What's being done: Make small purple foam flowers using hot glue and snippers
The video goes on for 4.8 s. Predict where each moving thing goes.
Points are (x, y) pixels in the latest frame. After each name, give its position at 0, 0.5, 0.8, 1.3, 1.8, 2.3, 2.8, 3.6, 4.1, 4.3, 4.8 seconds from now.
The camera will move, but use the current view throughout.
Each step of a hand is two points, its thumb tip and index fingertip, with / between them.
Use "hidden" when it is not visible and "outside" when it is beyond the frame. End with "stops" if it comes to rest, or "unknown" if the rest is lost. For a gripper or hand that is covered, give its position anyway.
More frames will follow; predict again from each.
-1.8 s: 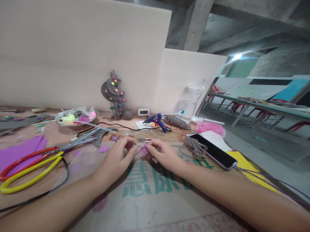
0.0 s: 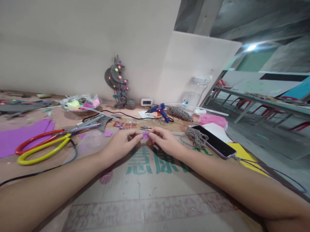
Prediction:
blue hot glue gun: (159, 110) (159, 110) (159, 110) (159, 110) (159, 110) (159, 110) (162, 107) (167, 131) (165, 136) (163, 138) (163, 139)
left hand: (143, 136)/(145, 141) (140, 134)/(144, 134) (139, 135)/(146, 136) (143, 135)/(144, 139) (143, 136)/(141, 141) (142, 134)/(140, 141) (141, 135)/(140, 141) (137, 131)/(133, 138) stops
right hand: (148, 134)/(150, 140) (147, 136)/(150, 142) (147, 137)/(149, 143) (148, 135)/(149, 142) (161, 121)/(163, 128) (164, 114)/(165, 109) (160, 114)/(162, 112) (163, 139)/(161, 140) (161, 143)/(161, 142) (160, 144)/(161, 145) (160, 145)/(164, 146)

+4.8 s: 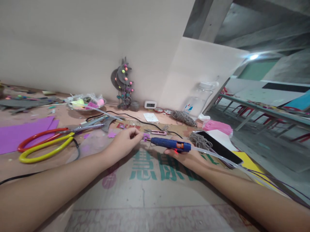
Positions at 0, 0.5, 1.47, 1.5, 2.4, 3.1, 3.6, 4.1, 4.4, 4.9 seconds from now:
blue hot glue gun: (170, 144) (169, 144) (169, 144) (169, 144) (171, 143) (172, 140) (188, 117) (162, 110) (162, 111) (164, 112)
right hand: (166, 150)/(169, 151) (166, 150)/(168, 150) (165, 149)/(168, 151) (165, 149)/(169, 151) (166, 148)/(169, 149) (168, 145)/(169, 147) (183, 120)/(177, 126) (161, 114)/(163, 115) (161, 115)/(162, 115) (159, 129)/(159, 137)

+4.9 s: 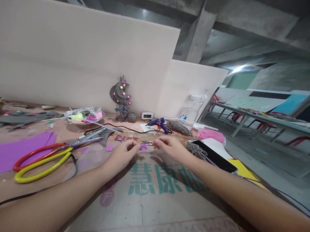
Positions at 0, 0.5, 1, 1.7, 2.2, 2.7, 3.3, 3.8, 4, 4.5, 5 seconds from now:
small purple foam flower: (143, 147) (145, 150) (149, 150) (148, 148) (144, 146) (146, 153) (144, 147) (147, 150) (147, 154) (146, 161) (144, 168)
left hand: (142, 145)/(139, 152) (143, 147)/(141, 154) (145, 148)/(146, 152) (144, 149)/(144, 152) (140, 146)/(141, 150) (142, 154)/(140, 160) (143, 148)/(141, 156) (145, 152)/(142, 160) (144, 155)/(143, 162) (142, 152)/(148, 142) (145, 157)/(148, 161)
right hand: (156, 141)/(156, 149) (149, 152)/(149, 154) (153, 148)/(153, 152) (147, 166)/(142, 140) (150, 154)/(148, 150) (159, 145)/(155, 144) (160, 143)/(161, 150) (152, 150)/(153, 159) (151, 152)/(151, 158) (149, 156)/(151, 164) (148, 164)/(149, 170)

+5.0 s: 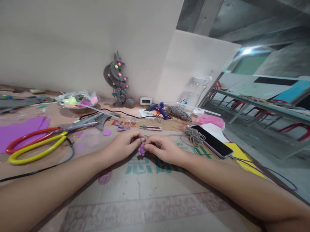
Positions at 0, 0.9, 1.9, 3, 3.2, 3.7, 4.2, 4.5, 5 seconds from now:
small purple foam flower: (141, 150) (145, 141) (146, 137) (146, 137) (146, 137) (146, 137) (146, 141) (147, 138) (146, 138)
left hand: (143, 140)/(146, 143) (144, 136)/(142, 141) (144, 137)/(144, 143) (143, 138)/(139, 145) (144, 139)/(145, 140) (143, 139)/(144, 142) stops
right hand: (146, 146)/(146, 152) (148, 138)/(150, 145) (149, 136)/(149, 142) (148, 137)/(147, 141) (148, 136)/(147, 140) (147, 138)/(146, 138) (149, 138)/(147, 143) (151, 131)/(150, 140) (148, 137)/(147, 142)

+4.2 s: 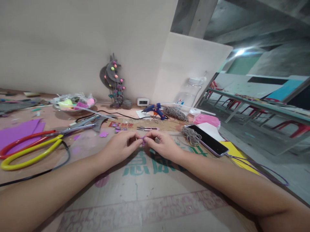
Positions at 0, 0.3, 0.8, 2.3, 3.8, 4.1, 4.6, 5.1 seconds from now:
small purple foam flower: (143, 142) (144, 139) (143, 139) (143, 136) (143, 137) (142, 136) (143, 135) (141, 139)
left hand: (142, 141)/(141, 145) (141, 140)/(141, 144) (141, 138)/(142, 143) (140, 137)/(140, 142) (140, 138)/(140, 143) (139, 135)/(138, 141) (140, 136)/(138, 142) (138, 132)/(137, 138)
right hand: (145, 139)/(144, 143) (148, 132)/(146, 141) (145, 138)/(144, 142) (147, 133)/(146, 140) (144, 137)/(145, 141) (145, 137)/(145, 140) (145, 136)/(146, 140) (144, 139)/(144, 143)

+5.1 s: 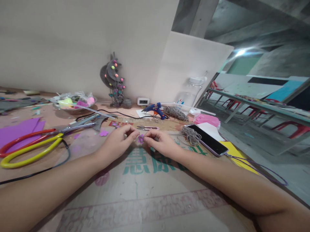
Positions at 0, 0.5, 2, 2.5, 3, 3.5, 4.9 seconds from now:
blue hot glue gun: (155, 108) (155, 108) (155, 108) (155, 108) (155, 108) (155, 108) (160, 102)
left hand: (138, 132)/(137, 137) (141, 137)/(137, 143) (139, 134)/(141, 132) (142, 137)/(144, 138) (141, 134)/(142, 138) (140, 132)/(139, 137) (138, 133)/(140, 137)
right hand: (144, 138)/(144, 143) (145, 136)/(146, 139) (144, 137)/(146, 143) (144, 137)/(145, 143) (147, 134)/(147, 142) (161, 117)/(160, 117) (158, 108)/(159, 109)

